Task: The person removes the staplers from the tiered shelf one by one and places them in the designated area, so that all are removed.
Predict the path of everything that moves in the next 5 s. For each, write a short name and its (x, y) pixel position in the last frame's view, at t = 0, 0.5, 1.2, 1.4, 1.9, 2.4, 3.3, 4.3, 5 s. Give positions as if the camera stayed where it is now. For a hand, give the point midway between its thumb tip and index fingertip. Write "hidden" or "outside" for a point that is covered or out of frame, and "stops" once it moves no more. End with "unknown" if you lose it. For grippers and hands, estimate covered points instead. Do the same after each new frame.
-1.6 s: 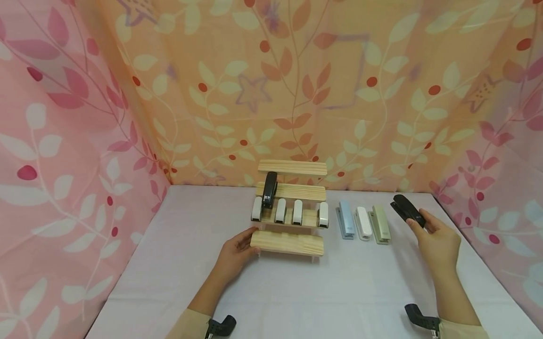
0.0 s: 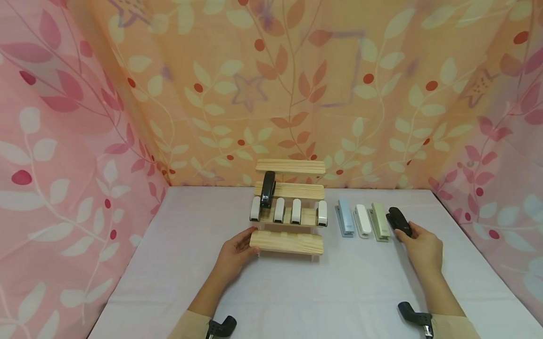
right hand: (405, 227) (401, 232) (406, 227) (407, 221) (379, 200) (338, 189) (278, 191) (264, 191) (264, 192)

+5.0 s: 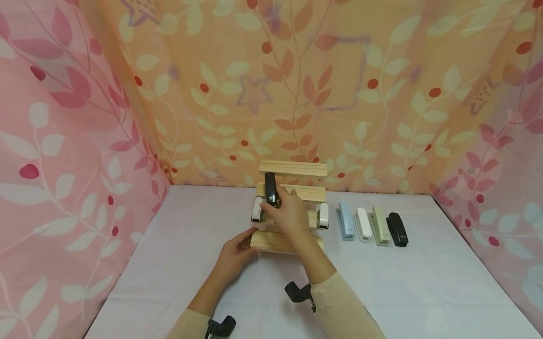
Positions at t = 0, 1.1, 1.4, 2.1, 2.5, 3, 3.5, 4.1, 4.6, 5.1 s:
large black stapler: (271, 188) (273, 182) (285, 182) (350, 191) (390, 193) (415, 197) (431, 206) (426, 220) (421, 225) (421, 227)
right hand: (266, 193) (277, 187) (292, 189) (362, 200) (401, 205) (427, 207) (442, 213) (434, 225) (431, 230) (431, 233)

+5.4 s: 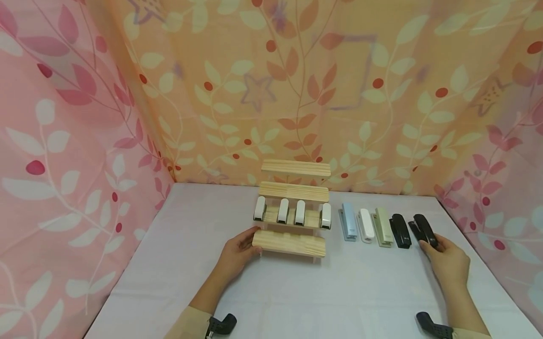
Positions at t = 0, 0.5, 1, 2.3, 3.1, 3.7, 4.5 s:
right hand: (431, 239) (428, 242) (428, 242) (399, 208) (333, 213) (324, 218) (325, 220)

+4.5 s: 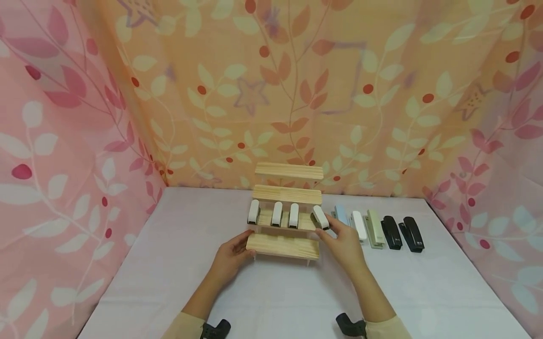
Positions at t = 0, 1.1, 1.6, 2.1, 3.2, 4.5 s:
small white stapler: (320, 218) (352, 238) (352, 244) (351, 249) (348, 255) (348, 256)
right hand: (318, 222) (353, 244) (353, 250) (351, 255) (346, 260) (342, 233)

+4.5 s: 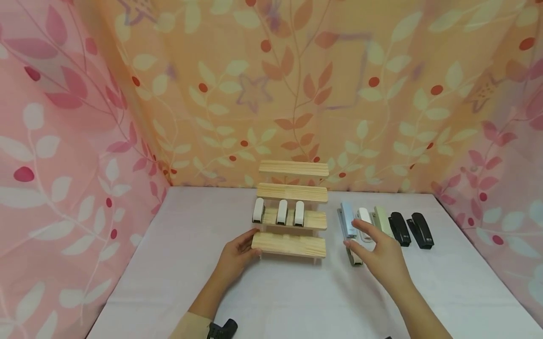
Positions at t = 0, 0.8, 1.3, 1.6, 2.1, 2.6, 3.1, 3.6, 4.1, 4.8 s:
small white stapler: (299, 213) (299, 213) (299, 213) (299, 213) (299, 214) (300, 213) (305, 211) (332, 214) (364, 224) (379, 240)
right hand: (349, 231) (313, 210) (302, 217) (298, 220) (297, 217) (299, 218) (306, 217) (335, 220) (369, 232) (383, 247)

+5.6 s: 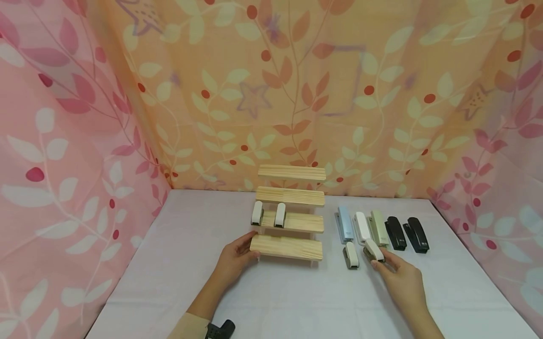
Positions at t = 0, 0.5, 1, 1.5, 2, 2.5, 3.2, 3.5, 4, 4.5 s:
right hand: (376, 257) (374, 260) (373, 262) (373, 263) (371, 245) (336, 216) (287, 218) (281, 220) (273, 221) (277, 218)

